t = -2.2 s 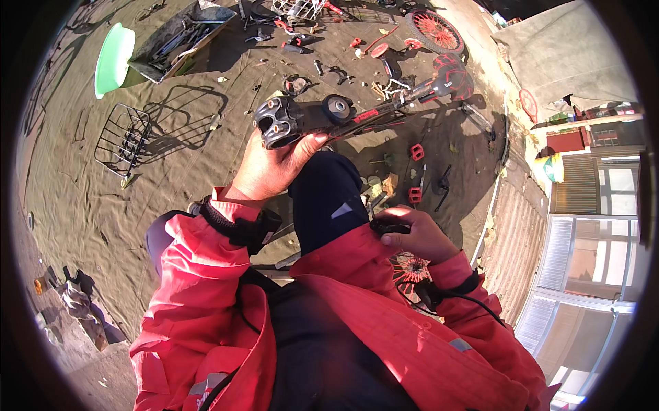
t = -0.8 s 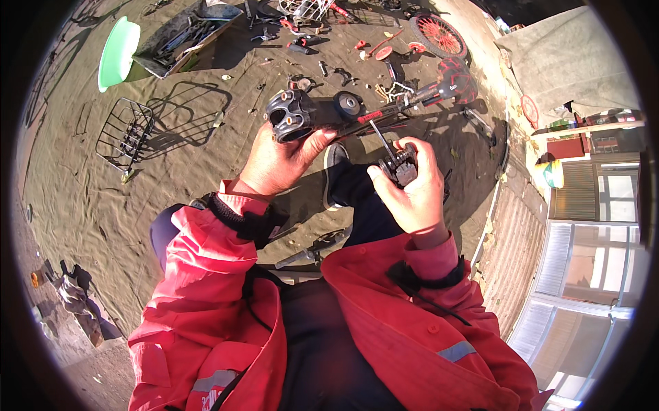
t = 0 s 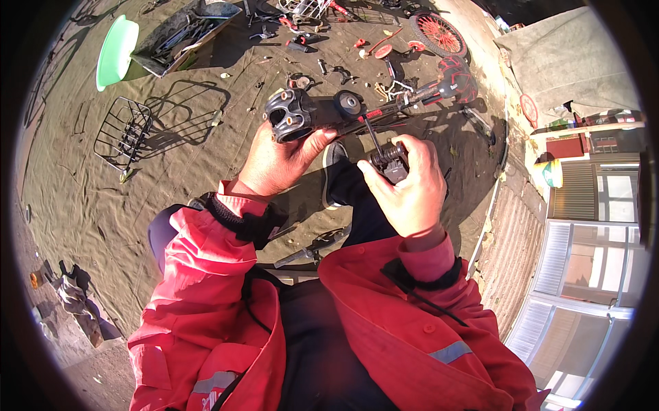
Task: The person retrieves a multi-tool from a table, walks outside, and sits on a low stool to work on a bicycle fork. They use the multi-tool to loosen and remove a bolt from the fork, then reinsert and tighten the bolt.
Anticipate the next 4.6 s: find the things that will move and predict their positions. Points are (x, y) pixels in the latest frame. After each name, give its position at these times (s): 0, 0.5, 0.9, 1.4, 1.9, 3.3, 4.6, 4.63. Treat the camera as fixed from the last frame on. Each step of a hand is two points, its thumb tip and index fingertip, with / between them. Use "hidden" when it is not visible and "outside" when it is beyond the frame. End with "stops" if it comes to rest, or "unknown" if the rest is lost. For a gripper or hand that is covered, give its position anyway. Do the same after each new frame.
black folding multi-tool: (391, 163) (389, 163) (362, 184) (388, 179) (413, 164) (410, 153) stops
right hand: (368, 164)/(400, 140) (358, 164)/(387, 149) (369, 157)/(350, 154) (413, 163)/(379, 140) (418, 200)/(418, 128) (440, 140)/(401, 153) stops

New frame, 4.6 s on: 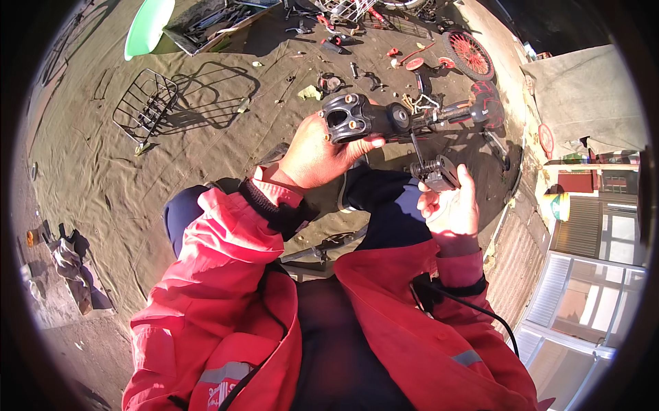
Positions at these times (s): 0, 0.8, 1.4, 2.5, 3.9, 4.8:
black folding multi-tool: (437, 174) (427, 177) (399, 197) (405, 201) (415, 183) (404, 200)
right hand: (464, 164)/(429, 170) (449, 189)/(421, 173) (426, 181)/(384, 179) (421, 178)/(382, 168) (396, 186)/(415, 166) (419, 173)/(386, 170)

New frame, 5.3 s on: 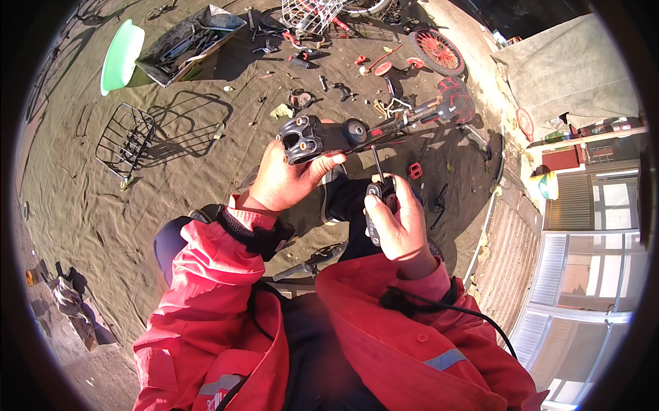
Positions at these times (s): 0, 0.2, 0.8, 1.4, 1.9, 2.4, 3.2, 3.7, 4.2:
black folding multi-tool: (380, 203) (384, 192) (388, 187) (386, 185) (382, 191) (388, 192) (369, 134) (362, 119) (357, 111)
bicycle frame with fork and black stem: (328, 137) (328, 136) (328, 136) (328, 136) (327, 135) (326, 135) (318, 117) (309, 103) (303, 93)
left hand: (342, 161)/(336, 135) (341, 160)/(336, 135) (342, 160)/(338, 138) (342, 161)/(338, 138) (342, 160)/(338, 139) (341, 160)/(337, 139) (333, 144)/(328, 128) (319, 143)/(306, 117) (314, 132)/(304, 110)
right hand: (369, 197)/(372, 179) (368, 195)/(380, 173) (370, 191)/(400, 162) (368, 191)/(388, 167) (366, 192)/(377, 172) (370, 195)/(385, 172) (352, 125)/(366, 106) (344, 108)/(357, 90) (340, 100)/(353, 81)

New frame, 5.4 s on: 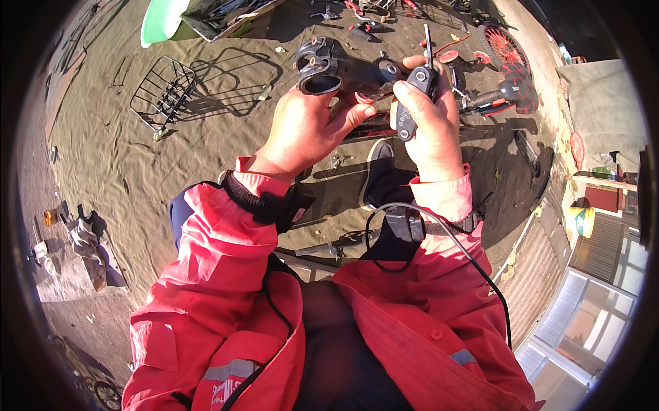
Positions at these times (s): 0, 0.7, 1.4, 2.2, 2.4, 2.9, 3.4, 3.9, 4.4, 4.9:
black folding multi-tool: (415, 100) (416, 99) (430, 157) (425, 144) (442, 129) (438, 58) (374, 26) (368, 41) (318, 40) (332, 73)
bicycle frame with fork and black stem: (353, 73) (355, 76) (353, 77) (355, 78) (355, 78) (358, 85) (358, 101) (360, 97) (369, 113) (380, 167)
left hand: (370, 112)/(360, 90) (372, 112)/(364, 91) (365, 109)/(358, 93) (371, 110)/(361, 94) (370, 112)/(360, 96) (371, 121)/(364, 102) (358, 143)/(363, 106) (342, 24)/(368, 52) (308, 28)/(318, 27) (332, 78)/(336, 67)
right hand: (398, 86)/(408, 64) (404, 85)/(406, 61) (410, 146)/(423, 122) (407, 137)/(420, 114) (422, 126)/(440, 95) (437, 45)/(458, 25) (357, 40)/outside (357, 54)/(380, 1) (455, 52)/(453, 10) (499, 137)/(469, 41)

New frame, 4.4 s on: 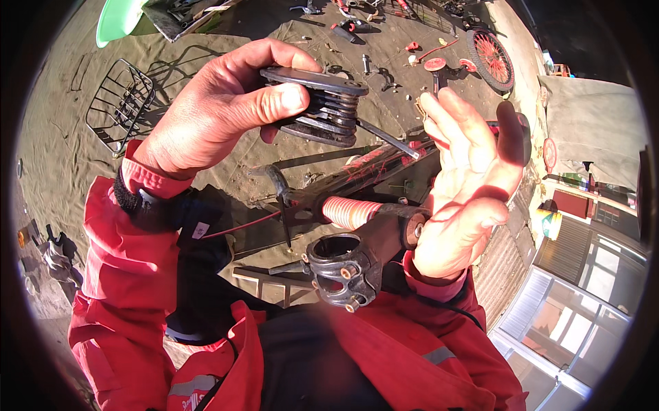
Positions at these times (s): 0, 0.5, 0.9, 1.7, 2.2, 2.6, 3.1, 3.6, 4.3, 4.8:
black folding multi-tool: (315, 106) (330, 157) (356, 156) (365, 153) (382, 141) (361, 158) (358, 171) (366, 173) (368, 179) (378, 175)
bicycle frame with fork and black stem: (379, 244) (379, 276) stops
left hand: (305, 97)/(314, 74) (334, 178)/(334, 137) (365, 187)/(365, 143) (371, 191)/(377, 145) (405, 198)/(391, 128) (365, 186)/(373, 128) (322, 191)/(379, 148) (332, 181)/(392, 152) (355, 212)/(378, 155) (385, 165)/(380, 150)
right hand: (507, 235)/(506, 98) (502, 307)/(511, 150) (502, 301)/(508, 150) (499, 298)/(507, 146) (495, 289)/(512, 147) (498, 266)/(495, 129) (470, 214)/(422, 138) (432, 199)/(416, 142) (438, 204)/(421, 146) (439, 199)/(430, 142)

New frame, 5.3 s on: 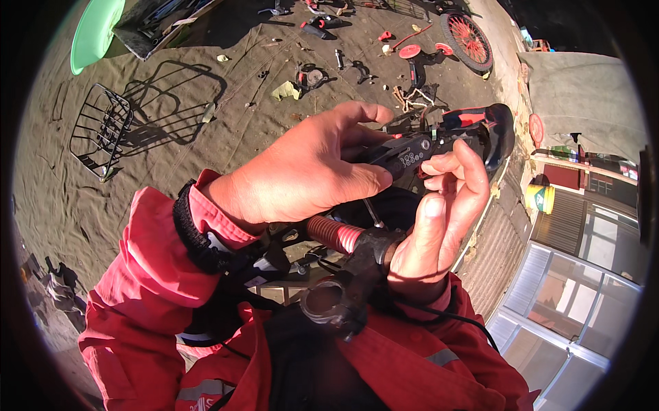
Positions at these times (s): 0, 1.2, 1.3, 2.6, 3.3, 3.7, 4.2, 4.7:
black folding multi-tool: (396, 159) (325, 212) (324, 210) (399, 181) (342, 175) (387, 165) (329, 202) (351, 172)
left hand: (387, 182)/(390, 120) (285, 252)/(322, 179) (282, 245)/(318, 173) (436, 243)/(438, 142) (304, 184)/(322, 148) (384, 132)/(389, 111) (346, 267)/(377, 194) (322, 171)/(338, 148)
right hand: (432, 200)/(460, 137) (419, 191)/(420, 153) (419, 192)/(420, 153) (395, 193)/(411, 169) (413, 192)/(415, 160) (415, 196)/(409, 171) (408, 194)/(415, 177) (382, 199)/(414, 180)

